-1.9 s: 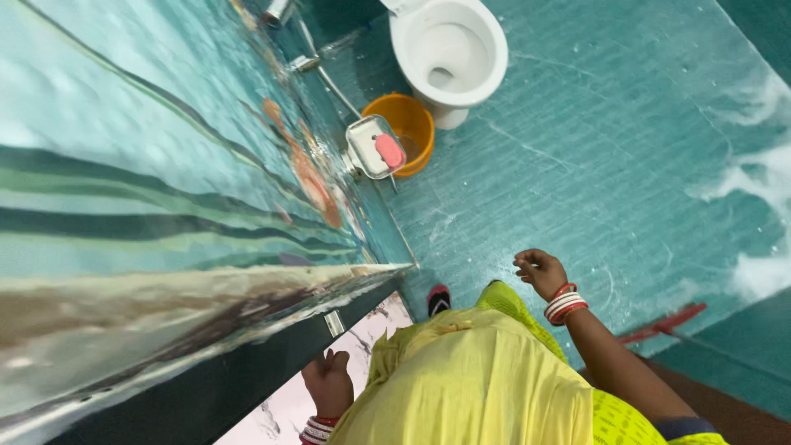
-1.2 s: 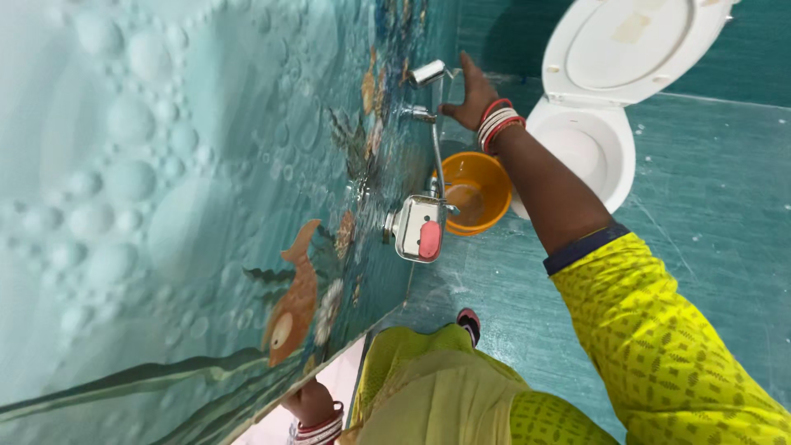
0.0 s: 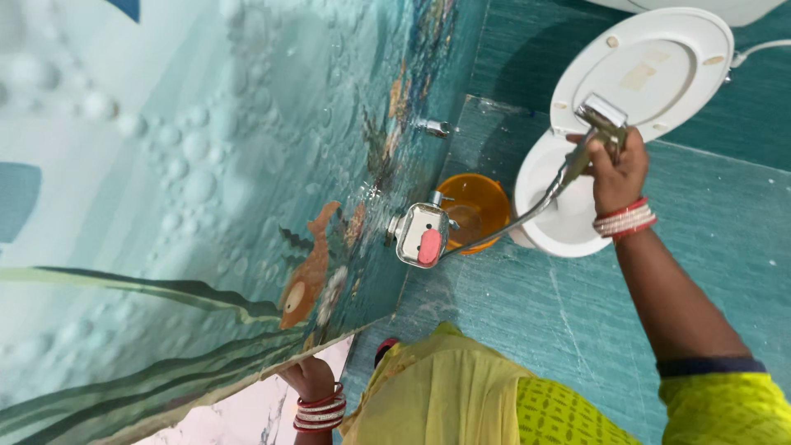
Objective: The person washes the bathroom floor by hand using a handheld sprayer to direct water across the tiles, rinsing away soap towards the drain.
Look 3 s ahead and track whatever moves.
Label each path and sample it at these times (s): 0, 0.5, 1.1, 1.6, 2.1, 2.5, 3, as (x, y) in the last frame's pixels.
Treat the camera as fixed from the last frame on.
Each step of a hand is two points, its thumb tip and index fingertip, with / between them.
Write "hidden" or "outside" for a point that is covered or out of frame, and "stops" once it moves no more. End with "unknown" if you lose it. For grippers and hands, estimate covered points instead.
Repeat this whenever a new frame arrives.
chrome handheld sprayer with hose: (595, 137) (614, 341) (593, 296) (575, 267) (589, 275) (610, 297) (741, 399)
left hand: (296, 342)/(285, 334) (406, 332)/(412, 322) (386, 352)/(398, 342) (366, 359)/(378, 346) (366, 354)/(377, 342) (368, 356)/(381, 345) (378, 361)/(389, 353)
right hand: (593, 141)/(599, 133) (604, 331)/(587, 317) (590, 270)/(568, 256) (577, 243)/(557, 237) (589, 248)/(570, 243) (600, 264)/(583, 258) (713, 368)/(697, 345)

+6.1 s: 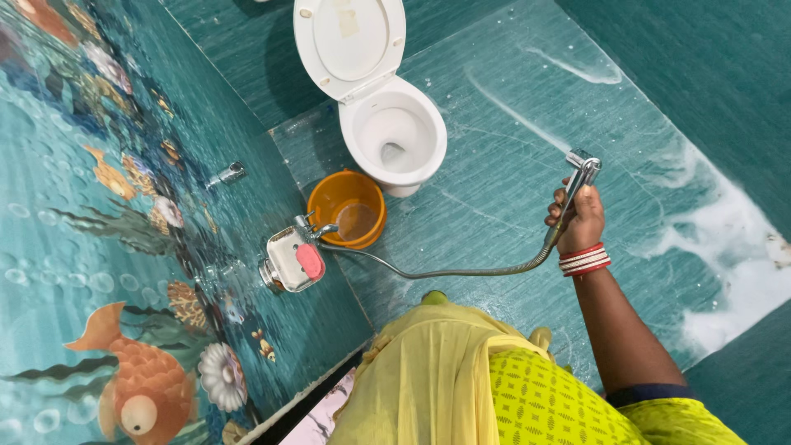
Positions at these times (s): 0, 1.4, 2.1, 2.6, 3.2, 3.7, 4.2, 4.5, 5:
chrome handheld sprayer with hose: (577, 183) (576, 252) (603, 241) (711, 235) (787, 290) (773, 329) (728, 268) (704, 255) (663, 226)
left hand: (298, 419)/(291, 422) (312, 412)/(302, 418) (368, 359)/(323, 354) (447, 337)/(447, 312) (478, 307)/(486, 278) (469, 326)/(493, 319) (425, 326)/(412, 324) (399, 333)/(395, 326) (386, 330)/(391, 327)
right hand: (587, 186)/(571, 183) (581, 257)/(569, 247) (614, 250)/(590, 242) (722, 248)/(695, 230) outside/(762, 286) (781, 350)/(750, 323) (745, 287)/(709, 265) (720, 266)/(689, 251) (680, 237)/(648, 228)

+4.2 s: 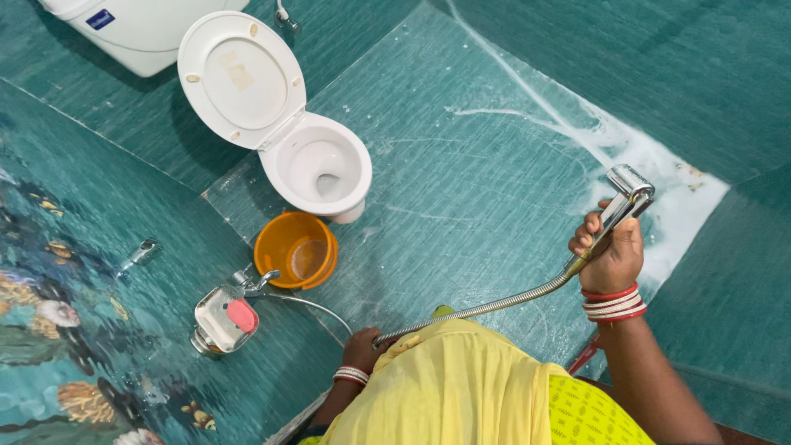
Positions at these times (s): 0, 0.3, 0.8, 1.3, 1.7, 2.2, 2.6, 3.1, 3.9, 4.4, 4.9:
chrome handheld sprayer with hose: (620, 205) (599, 198) (556, 183) (532, 182) (533, 186) (532, 186) (529, 189) (520, 193) (521, 200) (526, 200) (507, 206)
left hand: (392, 343)/(380, 344) (371, 358)/(365, 352) (358, 359)/(363, 354) (359, 364)/(360, 359) (362, 368)/(361, 363) (363, 368)/(360, 364) (362, 371)/(361, 364) (361, 369)/(363, 365) (360, 366)/(361, 364) (359, 369)/(361, 364) (363, 376)/(359, 369)
right hand: (638, 219)/(606, 207) (615, 205)/(587, 198) (572, 189)/(546, 189) (547, 183)/(522, 187) (546, 184)/(521, 189) (546, 184)/(522, 190) (542, 187)/(519, 193) (534, 190)/(512, 199) (530, 199)/(510, 206) (535, 201)/(518, 205) (518, 208)/(499, 206)

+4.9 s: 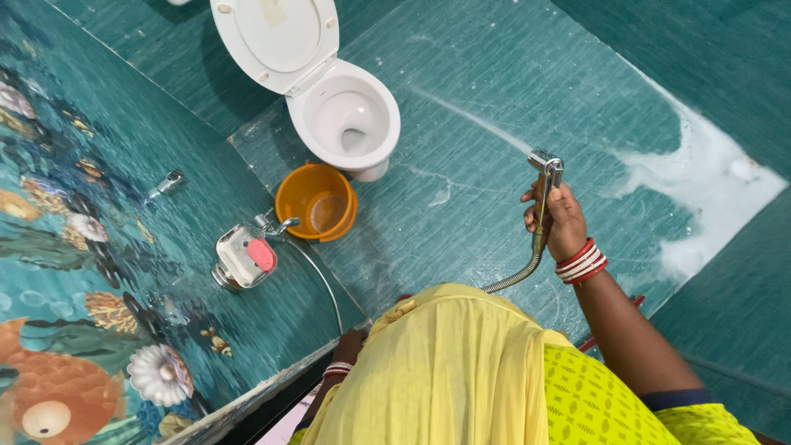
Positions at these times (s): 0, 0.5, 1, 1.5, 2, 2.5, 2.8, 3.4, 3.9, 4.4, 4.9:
chrome handheld sprayer with hose: (546, 185) (541, 191) (541, 191) (543, 191) (547, 194) (561, 201) (570, 208) (552, 221) (555, 231) (571, 229) (525, 231)
right hand: (558, 189)/(537, 185) (548, 195)/(529, 188) (548, 197)/(529, 189) (548, 197)/(533, 188) (548, 201)/(537, 192) (560, 209)/(549, 199) (570, 215)/(558, 206) (557, 225)/(543, 221) (561, 234)/(546, 230) (567, 233)/(559, 229) (528, 234)/(517, 232)

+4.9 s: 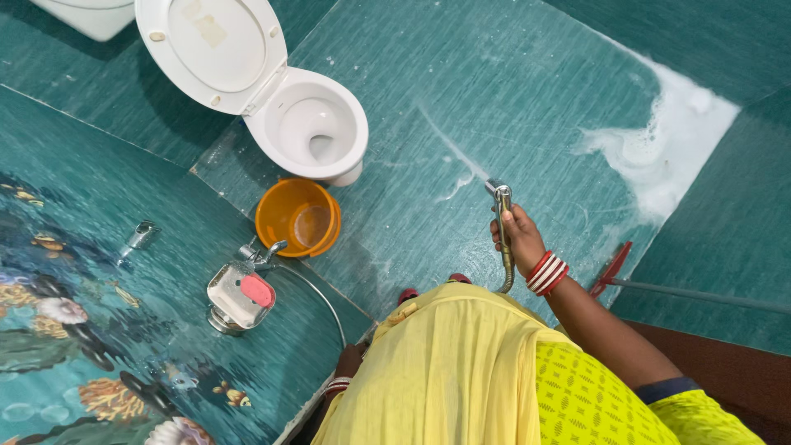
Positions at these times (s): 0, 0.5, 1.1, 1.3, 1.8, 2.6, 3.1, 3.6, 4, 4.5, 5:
chrome handheld sprayer with hose: (502, 209) (538, 211) (514, 225) (522, 226) (544, 248) (539, 249) (522, 238) (523, 238) (532, 243) (503, 255) (492, 286)
left hand: (377, 350)/(371, 337) (376, 344)/(374, 337) (386, 358)/(381, 359) (384, 370)/(376, 369) (369, 377)/(361, 385) (330, 372)/(322, 344) (331, 372)/(325, 352) (329, 371)/(323, 352) (332, 371)/(326, 353) (337, 381)/(331, 361) (369, 409)/(372, 410)
right hand: (506, 212)/(495, 212) (540, 214)/(529, 212) (521, 229)/(503, 231) (531, 231)/(512, 232) (551, 246)/(534, 248) (549, 236)/(529, 242) (532, 229)/(515, 237) (534, 229)/(516, 236) (542, 236)/(524, 240) (514, 251)/(498, 257) (500, 287)/(486, 291)

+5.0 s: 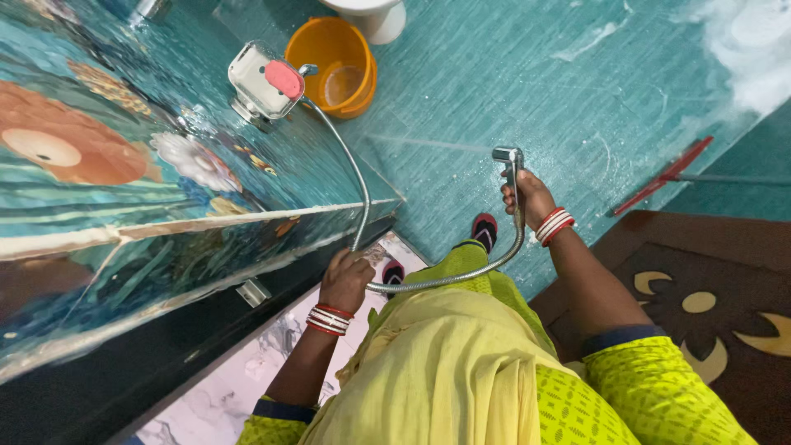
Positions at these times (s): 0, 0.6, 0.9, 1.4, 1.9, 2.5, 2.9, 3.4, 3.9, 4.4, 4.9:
chrome handheld sprayer with hose: (512, 169) (516, 255) (521, 282) (516, 302) (524, 316) (538, 325) (543, 329) (542, 347) (540, 343) (536, 346) (534, 337)
left hand: (363, 274)/(367, 277) (402, 366)/(409, 360) (416, 384)/(423, 378) (422, 365)/(435, 350) (414, 361)/(427, 341) (414, 361)/(426, 343) (413, 359)/(426, 340) (413, 351)/(426, 334) (408, 345)/(420, 332) stops
right hand: (521, 171)/(505, 175) (522, 258)/(509, 259) (526, 285)/(513, 285) (517, 302)/(506, 304) (523, 315)/(517, 316) (535, 327)/(531, 324) (542, 331)/(537, 325) (548, 351)/(535, 342) (543, 348)/(532, 337) (537, 348)/(529, 339) (532, 338)/(530, 332)

